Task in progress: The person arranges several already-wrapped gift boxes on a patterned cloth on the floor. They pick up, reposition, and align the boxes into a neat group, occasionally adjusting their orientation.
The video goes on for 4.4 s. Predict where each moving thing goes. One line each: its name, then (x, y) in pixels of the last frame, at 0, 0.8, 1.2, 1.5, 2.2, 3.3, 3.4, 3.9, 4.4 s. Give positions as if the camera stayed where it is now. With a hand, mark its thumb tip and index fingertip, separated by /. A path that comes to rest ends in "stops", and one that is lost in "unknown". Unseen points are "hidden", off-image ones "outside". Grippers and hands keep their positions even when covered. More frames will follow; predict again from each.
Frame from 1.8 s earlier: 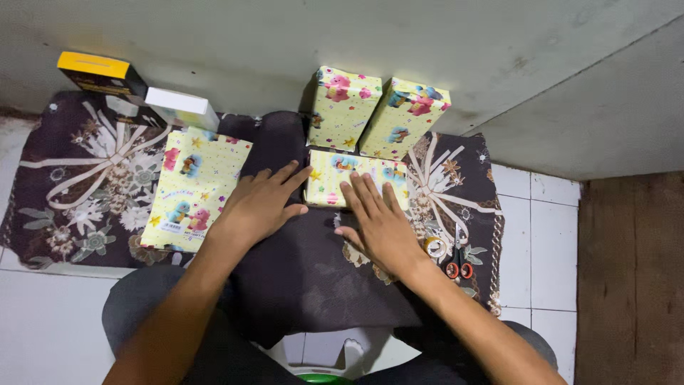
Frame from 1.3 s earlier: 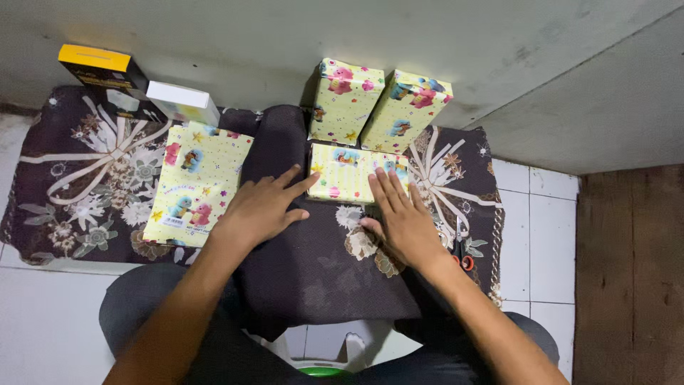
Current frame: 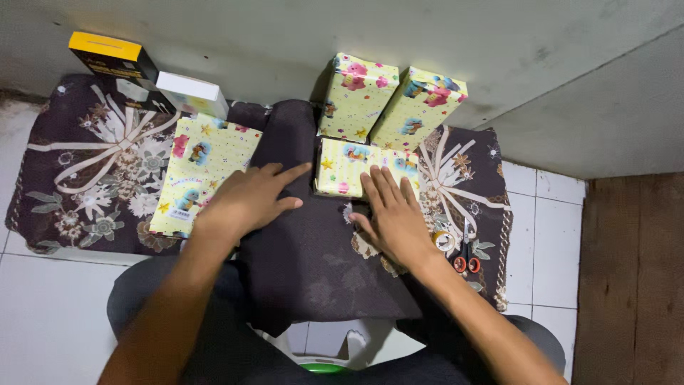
black and yellow charger box: (118, 68) (118, 68) (114, 72) (126, 79) (149, 77) stops
small white box: (192, 94) (173, 83) (179, 86) (196, 88) (206, 85) (207, 85) (207, 85) (211, 88) (214, 94)
yellow wrapping paper sheet: (203, 176) (203, 176) (203, 176) (203, 176) (203, 176) (189, 160) (188, 159) (205, 178) (208, 181)
left hand: (299, 205)/(303, 166) (111, 101)/(90, 44) (110, 87)/(97, 44) (118, 79)/(113, 54) (144, 84)/(142, 55) (200, 147)/(179, 106) (199, 143)/(183, 105) (195, 140)/(194, 141) (210, 144)/(198, 136)
right hand: (351, 216)/(366, 173) (212, 114)/(208, 81) (207, 105)/(203, 78) (236, 113)/(223, 76) (239, 102)/(235, 76) (237, 99)/(235, 74) (237, 99)/(234, 73) (243, 100)/(238, 75) (240, 101)/(241, 80)

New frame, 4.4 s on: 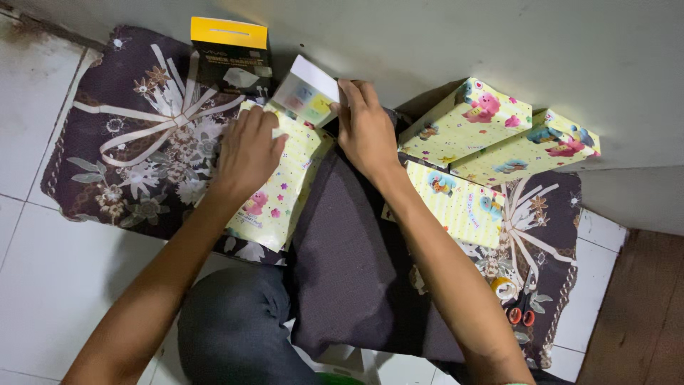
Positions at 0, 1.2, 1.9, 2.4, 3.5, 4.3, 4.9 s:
black and yellow charger box: (231, 56) (231, 56) (231, 56) (231, 56) (231, 56) (231, 56) (246, 56)
small white box: (308, 91) (301, 96) (309, 94) (307, 129) (314, 110) (306, 89) (309, 96)
left hand: (283, 140)/(271, 129) (294, 140)/(296, 142) (302, 136)/(293, 142) (286, 132)/(280, 132) (266, 149)/(262, 147) (246, 122)/(239, 119) (249, 79)/(241, 80)
right hand: (335, 106)/(342, 82) (330, 119)/(331, 89) (334, 119)/(338, 86) (346, 160)/(348, 139) (301, 145)/(294, 94) (323, 103)/(316, 67) (327, 108)/(325, 75)

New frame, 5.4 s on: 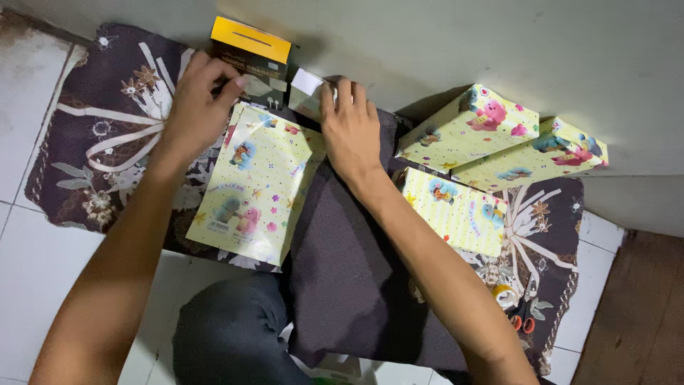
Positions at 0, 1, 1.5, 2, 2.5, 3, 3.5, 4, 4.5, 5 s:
yellow striped gift-wrapped box: (455, 212) (455, 212) (455, 212) (457, 217) (444, 214) stops
small white box: (313, 95) (318, 96) (330, 107) stops
left hand: (244, 81)/(236, 85) (249, 116)/(241, 113) (371, 187)/(352, 184) (427, 220)/(407, 215) (401, 192)/(382, 192) (403, 180)/(384, 181) (413, 189)/(414, 176) (407, 192)/(401, 175) (410, 199)/(399, 195) (407, 198)/(404, 192)
right hand: (330, 114)/(330, 85) (338, 128)/(341, 101) (445, 233)/(449, 215) (491, 275)/(506, 247) (485, 264)/(503, 232) (484, 264)/(501, 234) (483, 263)/(501, 233) (481, 262)/(499, 233) (481, 263)/(498, 233) (478, 261)/(493, 231)

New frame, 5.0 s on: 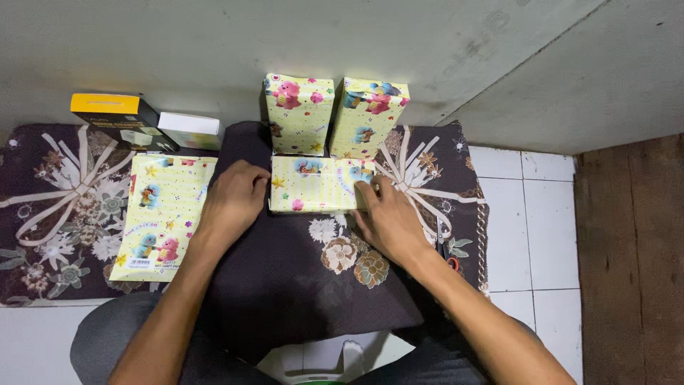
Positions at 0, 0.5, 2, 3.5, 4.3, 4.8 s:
left hand: (263, 179)/(265, 176) (265, 181)/(255, 186) (305, 200)/(298, 176) (270, 191)/(270, 190) (253, 181)/(245, 180) (255, 179)/(245, 184)
right hand: (356, 213)/(361, 183) (353, 215)/(361, 184) (343, 215)/(346, 185) (360, 216)/(370, 173) (361, 215)/(369, 175) (364, 215)/(371, 179)

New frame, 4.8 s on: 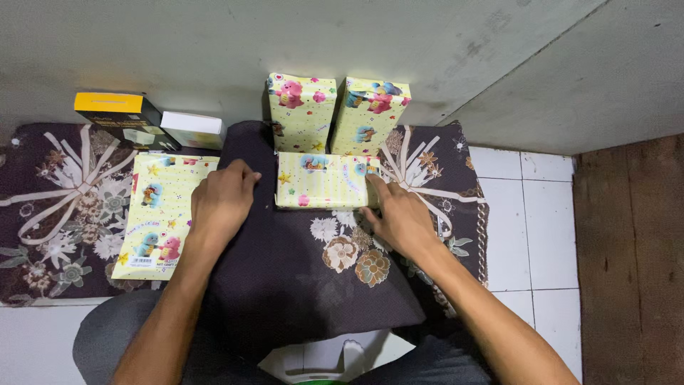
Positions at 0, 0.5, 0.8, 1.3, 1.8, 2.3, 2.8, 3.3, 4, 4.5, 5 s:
left hand: (257, 175)/(248, 180) (270, 203)/(263, 202) (253, 189)/(251, 187) (241, 169)/(229, 179) (233, 165)/(229, 165) (233, 171)/(236, 158) (229, 171)/(231, 148) (230, 170)/(228, 146) (252, 173)/(250, 174) (265, 169)/(254, 171) (243, 157)/(247, 143)

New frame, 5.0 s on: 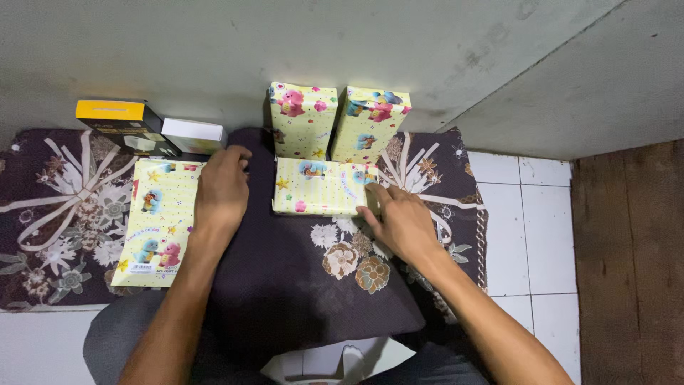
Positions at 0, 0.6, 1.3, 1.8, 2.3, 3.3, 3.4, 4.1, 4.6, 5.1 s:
left hand: (241, 166)/(245, 151) (282, 144)/(265, 125) (289, 147)/(271, 125) (296, 194)/(271, 156) (298, 200)/(283, 155) (298, 198)/(282, 153) (298, 198)/(282, 152) (296, 192)/(276, 150) (348, 240)/(341, 219) (391, 274)/(394, 255)
right hand: (361, 210)/(370, 184) (387, 136)/(422, 95) (384, 138)/(416, 91) (347, 225)/(361, 159) (355, 217)/(369, 163) (356, 215)/(368, 162) (357, 215)/(368, 162) (366, 221)/(373, 160) (431, 244)/(436, 222) (443, 253)/(463, 244)

